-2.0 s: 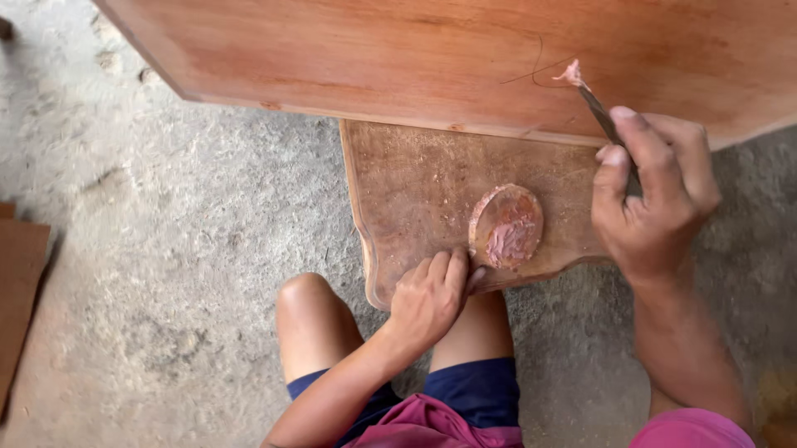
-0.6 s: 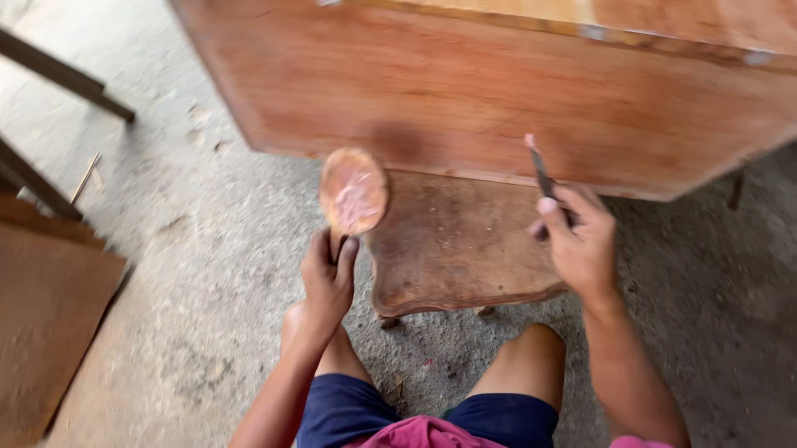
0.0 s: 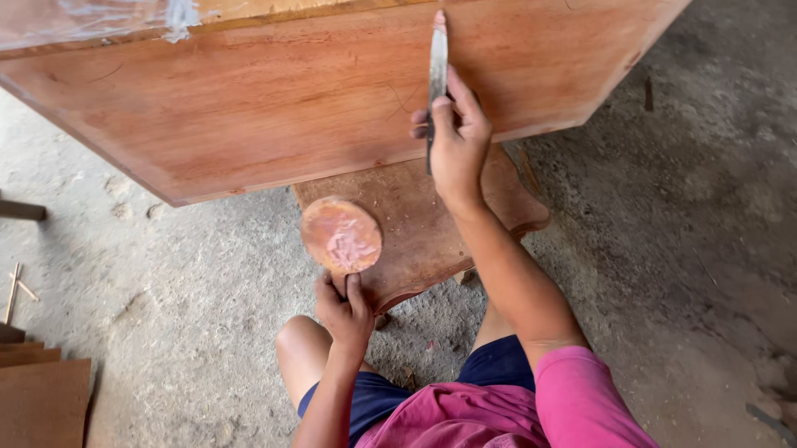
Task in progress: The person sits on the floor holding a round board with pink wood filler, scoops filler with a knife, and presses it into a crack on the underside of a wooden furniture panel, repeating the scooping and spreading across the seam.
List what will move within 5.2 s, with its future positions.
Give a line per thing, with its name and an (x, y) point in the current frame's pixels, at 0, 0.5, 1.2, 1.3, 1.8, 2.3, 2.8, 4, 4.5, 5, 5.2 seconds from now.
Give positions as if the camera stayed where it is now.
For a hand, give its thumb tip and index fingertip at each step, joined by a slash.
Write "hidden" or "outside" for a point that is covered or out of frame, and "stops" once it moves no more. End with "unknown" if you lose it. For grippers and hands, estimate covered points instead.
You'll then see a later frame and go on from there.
round wooden paddle with pink filler: (341, 236) (334, 242) (325, 248) (324, 248) (323, 247) (317, 248) (318, 245) (306, 246) (317, 240) (337, 235) (329, 239)
metal knife: (437, 90) (421, 74) (430, 74) (430, 70) (426, 60) (372, 78) (415, 69) (386, 79) (388, 96) (439, 37) (446, 10)
left hand: (354, 265)/(334, 257) (347, 266)/(327, 261) (342, 266)/(324, 262) (343, 266)/(323, 262) (342, 266)/(319, 262) (339, 265)/(319, 263) (340, 265)/(319, 263) (334, 267)/(317, 263) (339, 263)/(321, 258) (350, 268)/(329, 262) (346, 271)/(326, 267)
right hand: (438, 99)/(444, 67) (414, 92)/(427, 58) (414, 90)/(431, 59) (416, 95)/(431, 63) (411, 83)/(426, 52) (356, 86)/(380, 52) (399, 94)/(415, 65) (374, 94)/(390, 59) (385, 117)/(391, 93) (441, 44)/(423, 29) (446, 21)/outside

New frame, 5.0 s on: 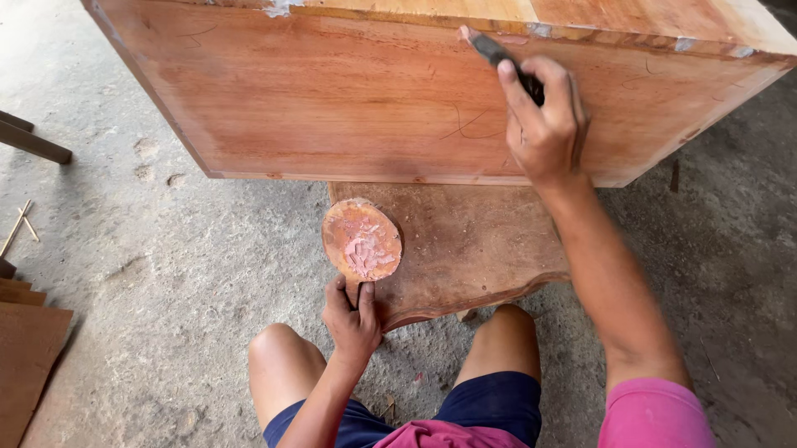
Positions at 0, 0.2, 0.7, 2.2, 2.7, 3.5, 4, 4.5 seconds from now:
round wooden paddle with pink filler: (361, 241) (353, 244) (352, 242) (398, 247) (390, 251) (368, 246) stops
metal knife: (514, 71) (528, 47) (521, 80) (499, 80) (590, 98) (574, 84) (496, 130) (464, 104)
left hand: (367, 278)/(347, 267) (362, 280)/(343, 271) (361, 279)/(342, 271) (389, 287)/(369, 271) (386, 288)/(365, 272) (373, 283)/(350, 272) stops
right hand: (513, 79)/(502, 60) (524, 58)/(534, 35) (510, 82)/(493, 60) (510, 92)/(490, 65) (573, 98)/(557, 78) (565, 95)/(555, 71) (497, 140)/(503, 122) (473, 110)/(478, 96)

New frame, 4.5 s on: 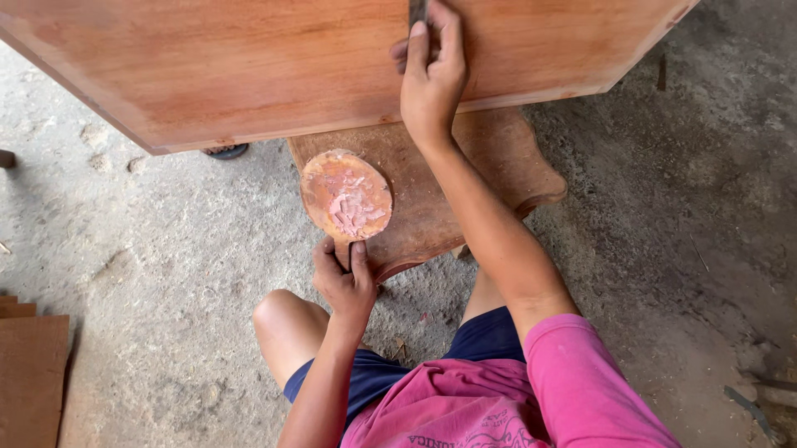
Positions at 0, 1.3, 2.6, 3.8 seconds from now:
round wooden paddle with pink filler: (346, 197) (360, 187) (369, 184) (380, 184)
metal knife: (418, 20) (494, 158) (482, 168) (441, 204)
left hand: (357, 234)/(333, 227) (366, 239)/(343, 229) (373, 234)/(348, 225) (377, 237)/(357, 225)
right hand: (430, 25)/(433, 7) (491, 170)/(498, 148) (481, 170)/(479, 161) (454, 217)/(444, 198)

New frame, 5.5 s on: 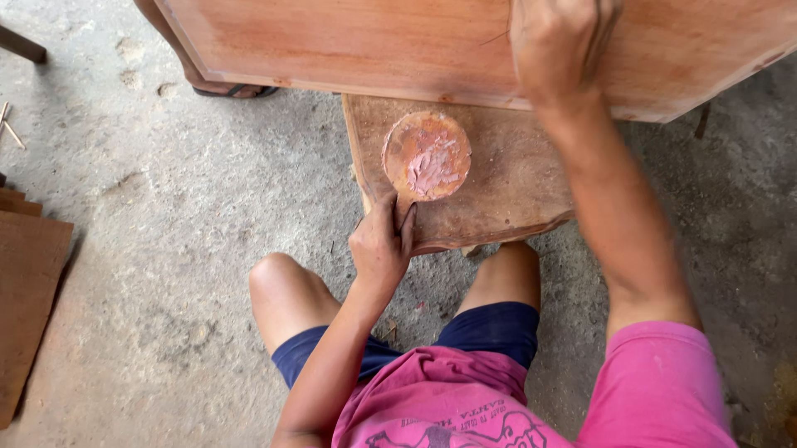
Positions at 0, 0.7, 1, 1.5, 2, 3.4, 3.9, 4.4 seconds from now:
right hand: outside/(529, 6) outside outside outside outside outside outside outside

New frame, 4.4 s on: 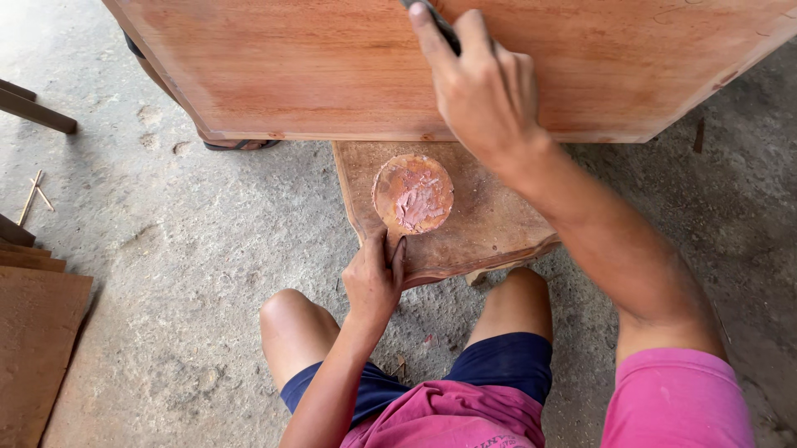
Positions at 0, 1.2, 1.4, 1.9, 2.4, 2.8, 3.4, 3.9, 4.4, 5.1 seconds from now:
round wooden paddle with pink filler: (412, 197) (354, 200) (346, 203) (337, 209) (340, 206) (349, 205) (374, 201) stops
metal knife: (442, 27) (501, 55) (467, 40) (441, 44) (403, 37) (465, 31) outside (399, 29) (399, 25) (402, 21)
left hand: (403, 235)/(385, 222) (368, 234)/(352, 225) (366, 234)/(351, 228) (359, 236)/(343, 227) (362, 235)/(346, 225) (367, 237)/(350, 227) (381, 236)/(360, 225) stops
right hand: (437, 41)/outside (489, 66)/(497, 45) (457, 47)/(464, 25) (429, 42)/(430, 25) (394, 42)/(397, 27) (436, 41)/(443, 17) (412, 2)/outside (395, 33)/(374, 9) (402, 33)/outside (404, 18)/outside

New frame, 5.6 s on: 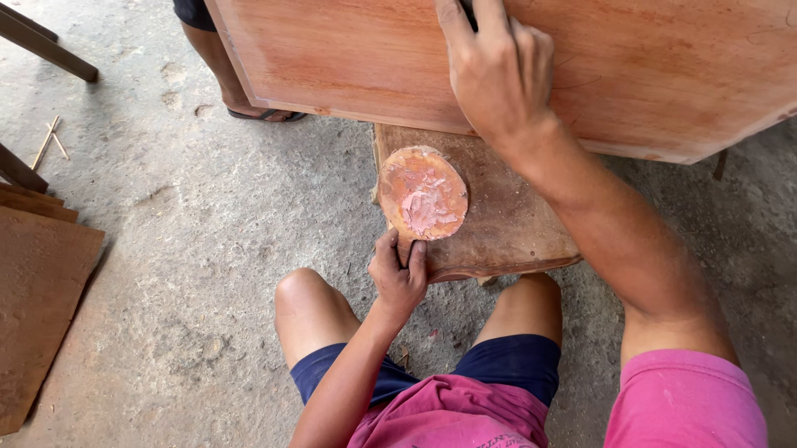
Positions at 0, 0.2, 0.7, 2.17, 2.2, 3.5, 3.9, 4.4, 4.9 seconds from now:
round wooden paddle with pink filler: (422, 195) (419, 195) (420, 193) (403, 179) (404, 179) (449, 172) (434, 177) (444, 177) (322, 151)
metal knife: (470, 12) (484, 10) (483, 3) (518, 201) (517, 198) (557, 191) (500, 217) (483, 213) (521, 120)
left hand: (423, 232)/(401, 216) (421, 231)/(400, 216) (420, 229)/(400, 214) (405, 235)/(385, 222) (404, 235)/(384, 221) (429, 231)/(410, 210) (422, 236)/(406, 216) (429, 236)/(413, 213) (330, 176)/(318, 175)
right hand: (474, 8)/outside (477, 5)/outside (482, 3)/outside (505, 217)/(517, 196) (504, 217)/(517, 195) (549, 202)/(544, 189) (514, 230)/(505, 209) (499, 233)/(487, 208) (532, 130)/(531, 118)

